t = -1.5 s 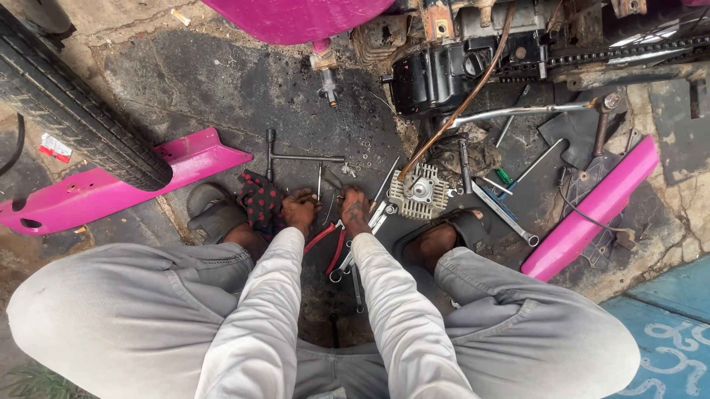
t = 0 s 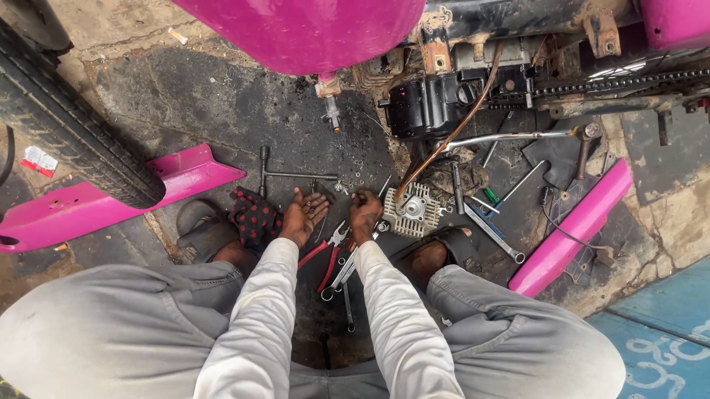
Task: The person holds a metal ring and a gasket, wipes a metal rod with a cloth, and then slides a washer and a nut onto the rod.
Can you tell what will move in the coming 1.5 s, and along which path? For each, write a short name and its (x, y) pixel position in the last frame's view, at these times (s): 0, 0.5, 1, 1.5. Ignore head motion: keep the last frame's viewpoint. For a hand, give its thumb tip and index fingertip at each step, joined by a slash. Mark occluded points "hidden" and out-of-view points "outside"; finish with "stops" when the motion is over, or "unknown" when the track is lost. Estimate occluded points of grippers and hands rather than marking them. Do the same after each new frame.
left hand: (297, 189)/(318, 195) (283, 187)/(319, 186) stops
right hand: (356, 196)/(358, 193) (350, 186)/(352, 180) (354, 194)/(354, 187) (362, 174)/(367, 171)

